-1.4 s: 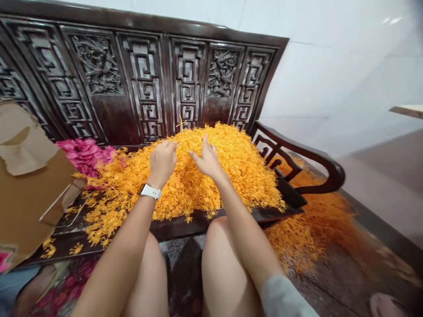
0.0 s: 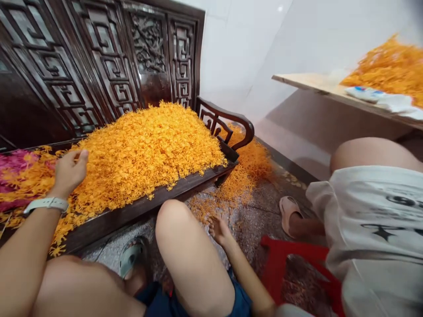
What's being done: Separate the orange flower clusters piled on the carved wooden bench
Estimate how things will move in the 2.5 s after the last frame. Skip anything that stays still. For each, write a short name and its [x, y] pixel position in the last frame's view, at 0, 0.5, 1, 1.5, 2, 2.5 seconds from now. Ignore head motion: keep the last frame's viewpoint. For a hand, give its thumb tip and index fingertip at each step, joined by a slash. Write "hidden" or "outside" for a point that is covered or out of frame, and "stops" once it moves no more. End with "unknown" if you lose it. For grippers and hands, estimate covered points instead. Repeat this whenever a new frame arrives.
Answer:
orange flower cluster sprig: hidden hidden hidden [29, 163] [35, 166] [55, 147]
left hand: [90, 151]/[88, 158] [132, 182]/[120, 186] [147, 203]/[138, 199] [65, 146]/[63, 146] [28, 156]/[23, 163] [64, 152]/[40, 142]
right hand: [213, 215]/[212, 217] [179, 199]/[179, 200] [198, 173]/[200, 174] [187, 171]/[195, 172] [50, 168]/[65, 166] [65, 135]/[66, 139]

